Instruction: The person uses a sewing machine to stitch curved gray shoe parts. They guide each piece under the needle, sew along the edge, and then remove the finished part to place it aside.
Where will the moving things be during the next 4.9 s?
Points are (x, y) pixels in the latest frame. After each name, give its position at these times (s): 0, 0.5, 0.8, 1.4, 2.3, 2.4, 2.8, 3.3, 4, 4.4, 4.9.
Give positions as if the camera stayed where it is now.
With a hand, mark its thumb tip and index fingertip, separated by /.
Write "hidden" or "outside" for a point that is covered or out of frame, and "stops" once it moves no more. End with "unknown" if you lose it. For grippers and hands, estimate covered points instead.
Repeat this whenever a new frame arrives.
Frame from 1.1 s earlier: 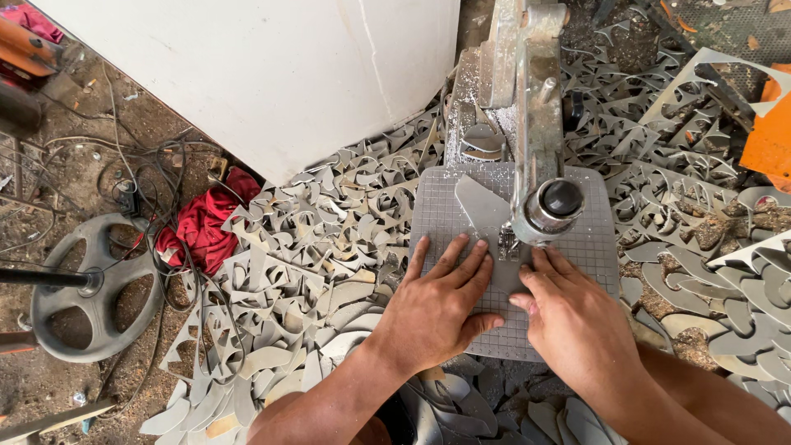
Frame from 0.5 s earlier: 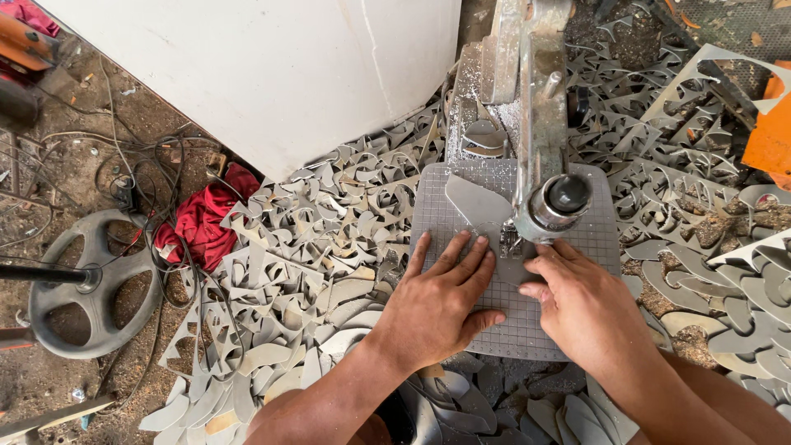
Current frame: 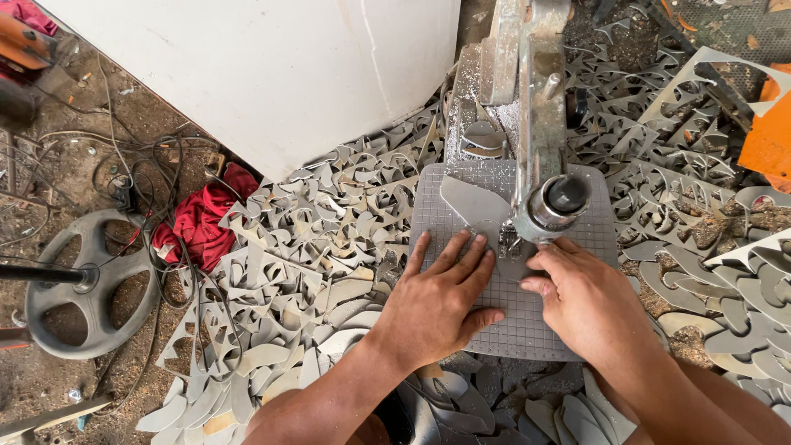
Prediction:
curved gray shoe piece: (486, 219) (486, 216) (485, 214) (484, 211) (483, 208) (483, 208) (477, 193) (663, 183) hidden hidden hidden
curved gray shoe piece: hidden hidden hidden hidden hidden hidden hidden hidden hidden (517, 408) (548, 283)
small gray cut-out piece: hidden hidden hidden hidden hidden hidden (488, 214) (371, 200) hidden hidden hidden
left hand: (502, 319)/(490, 255) (506, 312)/(489, 250) (506, 308)/(489, 247) (504, 305)/(488, 244) (502, 297)/(485, 238) (502, 295)/(484, 237) (501, 289)/(484, 229) (384, 236)/(385, 178) (399, 262)/(377, 233) (397, 262)/(374, 231) (452, 280)/(450, 262)
right hand: (536, 280)/(537, 266) (544, 274)/(539, 260) (545, 267)/(536, 250) (541, 261)/(539, 245) (543, 248)/(541, 243) (543, 247)/(539, 242) (559, 241)/(558, 238) (676, 202)/(693, 183) (459, 339)/(464, 312) (539, 398)/(527, 379) (507, 365)/(495, 332)

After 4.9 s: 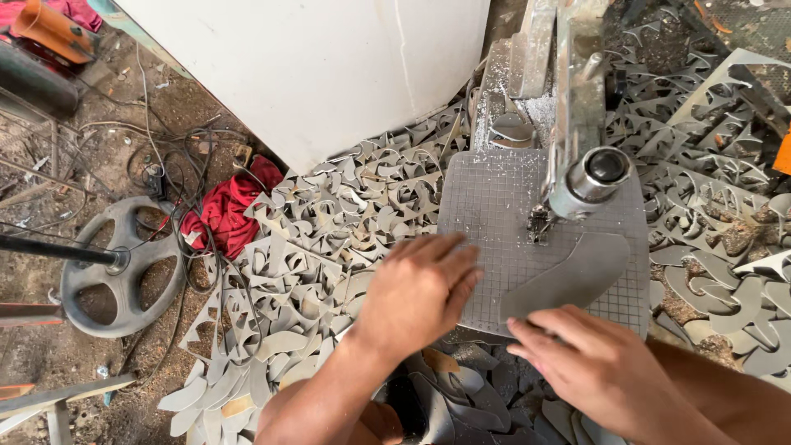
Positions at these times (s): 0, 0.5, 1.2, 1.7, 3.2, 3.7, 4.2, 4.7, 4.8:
curved gray shoe piece: (573, 277) (547, 269) (551, 265) (550, 263) (535, 251) (536, 248) (545, 258) stops
left hand: (478, 268)/(476, 251) (503, 294)/(497, 274) (505, 289)/(501, 266) (496, 273)/(498, 254) (489, 226)/(480, 212) (486, 216)/(486, 210) (526, 297)/(512, 253) (531, 295)/(509, 243) (531, 294)/(509, 242)
right hand: (528, 357)/(517, 323) (599, 283)/(585, 273) (607, 277)/(589, 263) (593, 285)/(587, 265) (543, 290)/(572, 263) (535, 288)/(568, 260) (606, 303)/(584, 287) (580, 311)/(569, 291) (575, 311)/(566, 290)

